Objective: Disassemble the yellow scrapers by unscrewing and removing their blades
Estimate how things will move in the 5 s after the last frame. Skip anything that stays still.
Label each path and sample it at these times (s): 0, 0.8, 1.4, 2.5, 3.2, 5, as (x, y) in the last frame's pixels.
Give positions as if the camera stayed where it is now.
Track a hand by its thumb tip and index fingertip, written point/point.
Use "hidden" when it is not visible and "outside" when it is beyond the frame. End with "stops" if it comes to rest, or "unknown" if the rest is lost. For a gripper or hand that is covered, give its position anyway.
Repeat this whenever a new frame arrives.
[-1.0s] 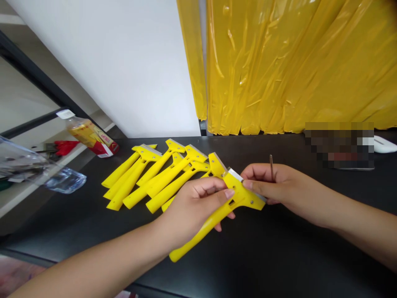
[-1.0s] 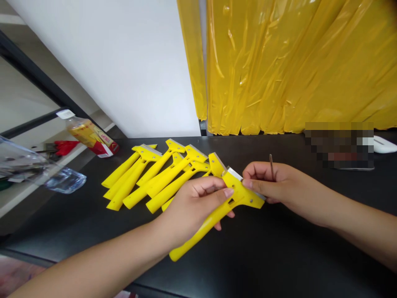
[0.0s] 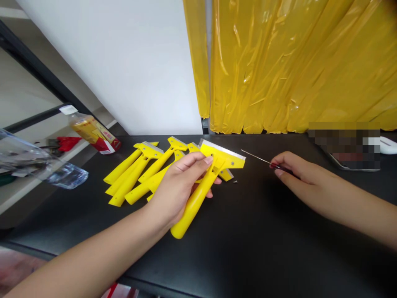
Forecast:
yellow scraper: (205, 187) (207, 189) (208, 189) (218, 213) (221, 219) (222, 216)
red-handled screwdriver: (272, 165) (271, 174) (270, 175) (291, 175) (285, 182) (287, 186)
left hand: (216, 157)/(214, 164) (219, 159)/(217, 169) (221, 161)/(218, 171) (231, 183)/(232, 189) (238, 188)/(238, 195) (241, 187)/(236, 196)
right hand: (272, 170)/(265, 168) (270, 175)/(274, 181) (268, 177)/(272, 182) (298, 180)/(289, 174) (290, 184)/(283, 183) (293, 194)/(282, 186)

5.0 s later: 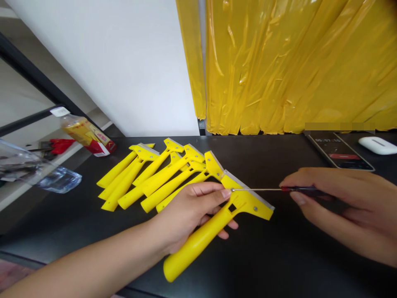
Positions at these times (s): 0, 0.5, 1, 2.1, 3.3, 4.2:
yellow scraper: (217, 222) (202, 239) (195, 231) (197, 229) (203, 226) (204, 225)
red-handled screwdriver: (284, 190) hidden hidden (271, 198) (268, 197) (272, 201)
small screw: (233, 190) hidden hidden (223, 180) (222, 177) (227, 180)
left hand: (237, 192)/(232, 200) (237, 197)/(231, 211) (224, 187)/(217, 204) (222, 185)/(218, 198) (222, 183)/(222, 194) (223, 188)/(227, 188)

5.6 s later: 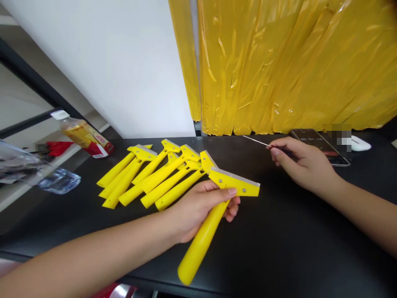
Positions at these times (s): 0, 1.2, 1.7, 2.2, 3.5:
yellow scraper: (213, 219) (217, 184) (217, 185) (217, 186) (222, 176)
red-handled screwdriver: (270, 147) (278, 149) (272, 161) (271, 160) (279, 154)
small screw: (220, 180) (222, 155) (225, 155) (227, 156) (230, 148)
left hand: (242, 189)/(239, 201) (235, 153)/(236, 168) (240, 162)/(235, 176) (241, 163)/(236, 177) (237, 153)/(231, 164)
right hand: (271, 151)/(267, 148) (283, 151)/(281, 147) (279, 167)/(274, 159) (276, 169)/(272, 166) (284, 153)/(284, 144)

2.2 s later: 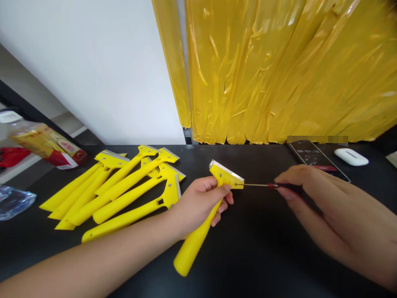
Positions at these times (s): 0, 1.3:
yellow scraper: (208, 215) (213, 202)
red-handled screwdriver: (273, 185) (283, 178)
small screw: (220, 175) (224, 166)
left hand: (236, 185)/(231, 202) (231, 174)/(225, 186)
right hand: (280, 198)/(275, 193) (289, 178)/(287, 166)

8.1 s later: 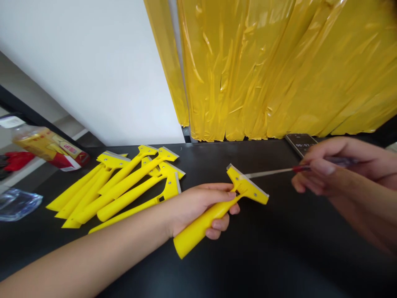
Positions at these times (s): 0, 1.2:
yellow scraper: (218, 211) (227, 190)
red-handled screwdriver: (297, 169) (272, 273)
left hand: (243, 195)/(237, 199) (225, 201)/(227, 184)
right hand: (302, 169)/(296, 174) (252, 196)/(265, 204)

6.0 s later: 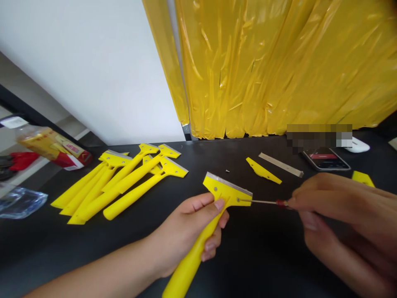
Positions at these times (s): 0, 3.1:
red-handled screwdriver: (281, 203) (270, 185)
left hand: (226, 198)/(222, 221) (229, 206)/(223, 211)
right hand: (296, 220)/(279, 212) (276, 188)/(268, 185)

